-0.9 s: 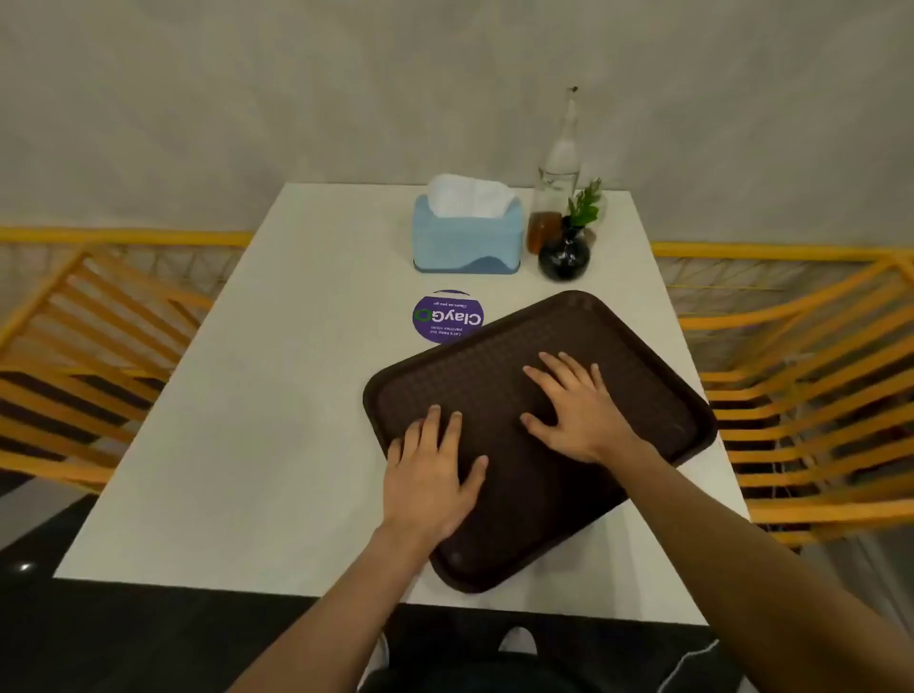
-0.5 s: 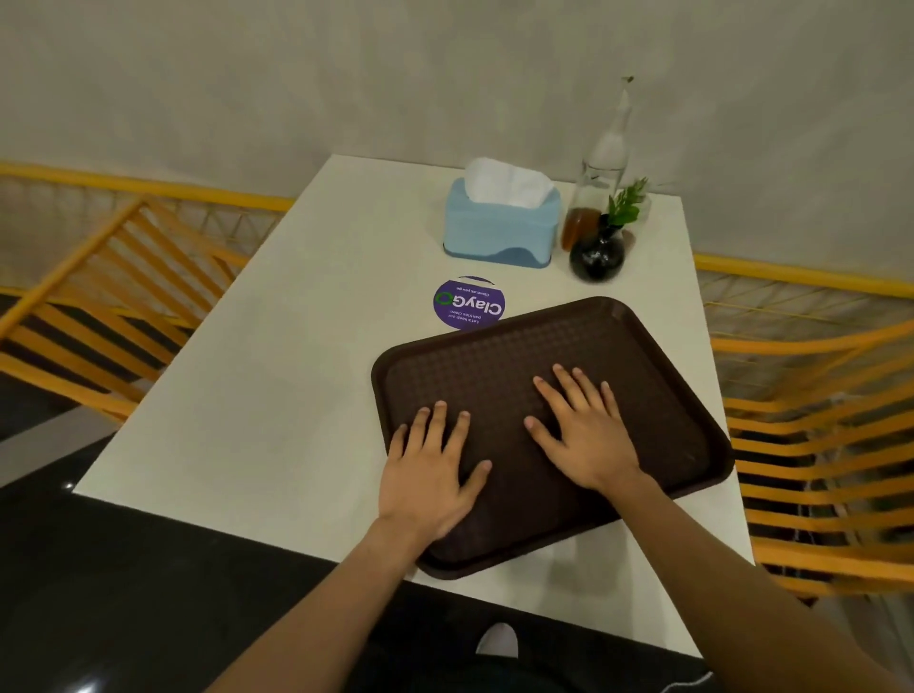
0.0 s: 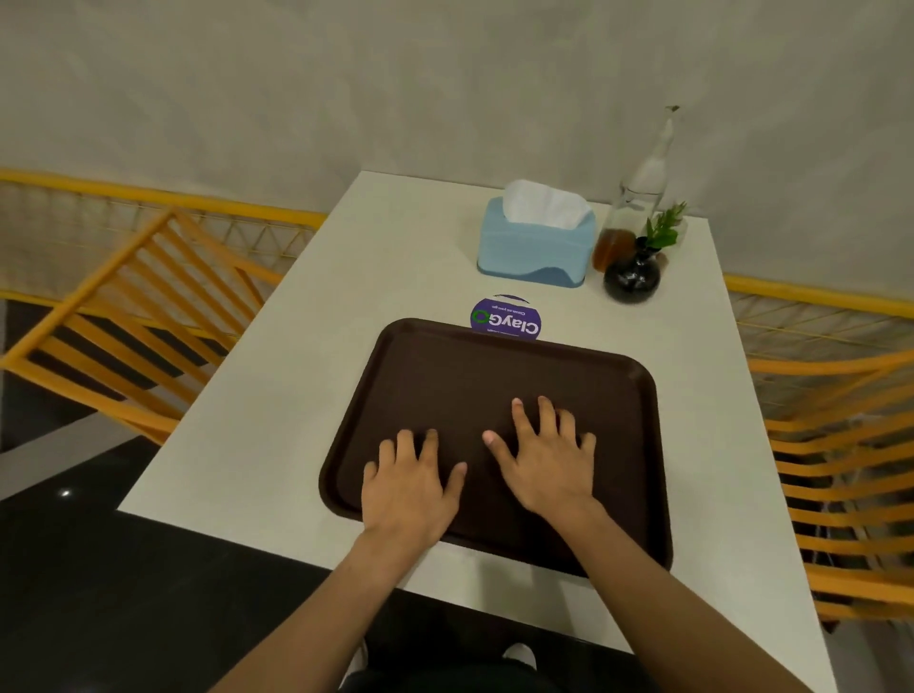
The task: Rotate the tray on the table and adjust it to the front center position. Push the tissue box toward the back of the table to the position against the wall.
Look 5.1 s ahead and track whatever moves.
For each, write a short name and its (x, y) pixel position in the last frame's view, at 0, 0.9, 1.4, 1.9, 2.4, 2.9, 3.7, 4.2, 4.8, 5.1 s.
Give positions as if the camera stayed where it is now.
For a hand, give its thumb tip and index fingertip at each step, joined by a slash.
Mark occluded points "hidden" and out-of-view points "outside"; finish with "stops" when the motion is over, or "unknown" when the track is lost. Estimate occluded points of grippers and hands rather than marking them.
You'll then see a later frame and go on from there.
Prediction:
dark brown plastic tray: (503, 429) (368, 410) (352, 390) (348, 361) (340, 360) (355, 364) (349, 361) (347, 334) stops
left hand: (462, 462)/(430, 428) (289, 417)/(272, 374) (245, 394)/(250, 357) (249, 352)/(247, 319) (249, 364)/(238, 325) (263, 366)/(252, 326) (260, 363)/(250, 325) (274, 311)/(262, 273) (489, 243)/(457, 200) (516, 260)/(475, 216)
right hand: (491, 432)/(517, 401) (465, 395)/(470, 368) (424, 405)/(461, 377) (413, 373)/(454, 348) (393, 389)/(438, 363) (407, 394)/(453, 367) (401, 389)/(447, 363) (443, 343)/(489, 328) (554, 241)/(588, 219) (546, 254)/(603, 231)

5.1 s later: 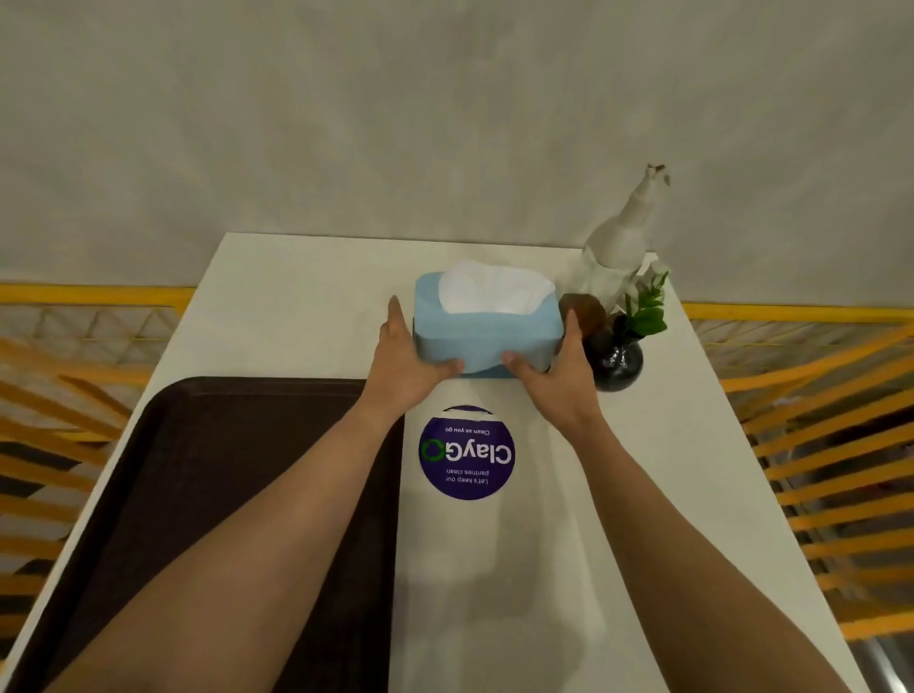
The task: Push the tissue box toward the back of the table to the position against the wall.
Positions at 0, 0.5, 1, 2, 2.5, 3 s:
light blue tissue box: (487, 323) (477, 319) (373, 279) (257, 236) (274, 231) (275, 233)
left hand: (467, 366)/(399, 303) (454, 358)/(417, 309) (341, 320)/(302, 269) (221, 266)/(194, 222) (234, 272)/(205, 223) (230, 272)/(202, 238)
right hand: (505, 354)/(568, 309) (501, 354)/(543, 310) (401, 311)/(439, 267) (271, 259)/(311, 225) (286, 251)/(322, 223) (289, 260)/(326, 234)

